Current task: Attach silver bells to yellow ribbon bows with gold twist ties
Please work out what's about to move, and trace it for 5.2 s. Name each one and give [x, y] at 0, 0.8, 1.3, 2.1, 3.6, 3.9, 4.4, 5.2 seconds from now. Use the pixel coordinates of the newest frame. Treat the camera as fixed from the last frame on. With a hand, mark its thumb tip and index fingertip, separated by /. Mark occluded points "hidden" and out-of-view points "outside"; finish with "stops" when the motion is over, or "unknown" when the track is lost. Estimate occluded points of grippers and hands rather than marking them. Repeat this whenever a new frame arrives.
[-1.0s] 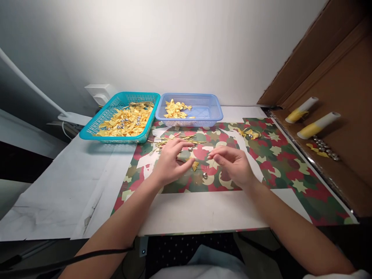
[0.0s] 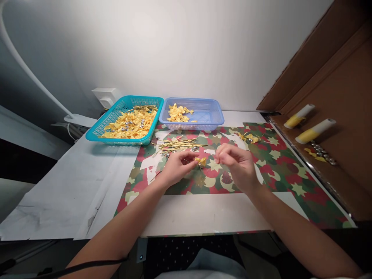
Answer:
yellow ribbon bow: [201, 162] [202, 162] [203, 164] [203, 164] [202, 167] [205, 167] [205, 166] [200, 175]
small silver bell: hidden hidden hidden hidden hidden hidden [208, 169] [198, 173]
needle with thread: [210, 160] [206, 164] [204, 166] [203, 167] hidden [209, 154] [280, 126] [227, 136]
left hand: [201, 161]/[201, 157] [205, 166]/[196, 168] [206, 167]/[197, 168] [204, 166]/[196, 168] [201, 168]/[199, 174] [198, 169]/[199, 175] [202, 167]/[201, 170] [202, 170]/[200, 170]
right hand: [220, 153]/[222, 167] [207, 167]/[212, 175] [207, 169]/[213, 178] [207, 168]/[213, 179] [203, 165]/[201, 167] [211, 152]/[211, 156] [272, 127]/[270, 131] [227, 136]/[229, 143]

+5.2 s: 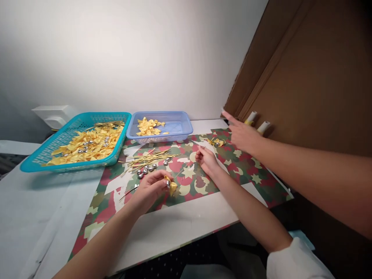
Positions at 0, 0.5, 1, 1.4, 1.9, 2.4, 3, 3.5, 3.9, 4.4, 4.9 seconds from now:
yellow ribbon bow: [171, 186] [168, 195] [176, 191] [175, 187] [179, 191] [182, 191] [183, 189] [183, 190] [183, 189] [184, 198] [185, 199]
small silver bell: [168, 184] [171, 188] [173, 193] hidden hidden hidden hidden hidden hidden hidden hidden
left hand: [172, 180]/[172, 181] [170, 190]/[169, 192] [176, 190]/[176, 188] [175, 186]/[177, 183] [180, 193]/[183, 193] [179, 193]/[184, 191] [180, 192]/[185, 193] [179, 192]/[184, 192] [180, 192]/[181, 196] [179, 202]/[181, 205] [181, 202]/[183, 205]
right hand: [196, 144]/[200, 150] [198, 144]/[195, 144] [197, 144]/[200, 150] [201, 142]/[204, 146] [203, 142]/[206, 144] [201, 142]/[205, 144] [192, 147]/[196, 149] [189, 150]/[193, 151] [193, 145]/[197, 148] [197, 143]/[201, 146] [192, 151]/[195, 149]

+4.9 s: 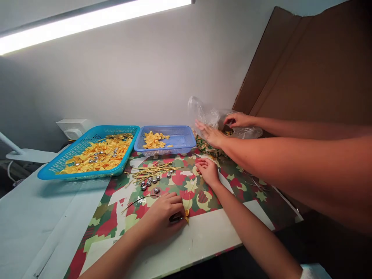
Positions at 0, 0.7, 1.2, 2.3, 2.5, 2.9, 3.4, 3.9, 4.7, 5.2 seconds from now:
yellow ribbon bow: [187, 215] [184, 204] [184, 204] [182, 199] stops
left hand: [182, 218]/[184, 221] [180, 208]/[180, 211] [180, 207]/[180, 211] [180, 202]/[179, 206] stops
right hand: [195, 164]/[198, 162] [196, 166]/[196, 159] [197, 165]/[196, 161] [211, 171]/[212, 167] [192, 169]/[190, 168] [195, 169]/[193, 169] [194, 169]/[193, 169] [197, 168]/[196, 168] [250, 173]/[247, 173] [248, 173]/[246, 173]

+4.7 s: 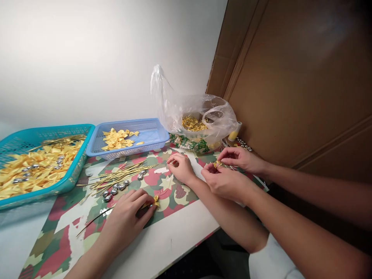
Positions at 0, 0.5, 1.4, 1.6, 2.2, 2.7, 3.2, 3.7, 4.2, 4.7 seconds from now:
left hand: [155, 205]/[153, 207] [155, 205]/[153, 208] [155, 205]/[153, 207] [154, 205]/[153, 207] [150, 203]/[153, 197] [150, 203]/[158, 202] [151, 204]/[158, 203] [152, 205]/[157, 205] [151, 206]/[151, 196] [150, 206]/[152, 202]
right hand: [222, 161]/[220, 161] [221, 161]/[219, 162] [170, 165]/[168, 166] [170, 164]/[167, 165] [161, 177]/[162, 173] [161, 185]/[162, 188] [159, 189]/[160, 192] [159, 182]/[158, 187] [159, 189]/[161, 187] [159, 193]/[158, 195]

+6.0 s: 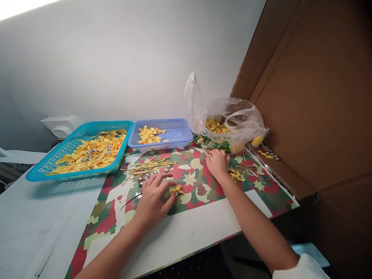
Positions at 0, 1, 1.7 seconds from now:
yellow bow with hanging loop: hidden [177, 184] [192, 154]
left hand: [173, 190]/[177, 188] [177, 186]/[176, 179] [174, 183]/[171, 168]
right hand: [207, 156]/[205, 156] [183, 183]/[179, 178] [198, 158]/[195, 154]

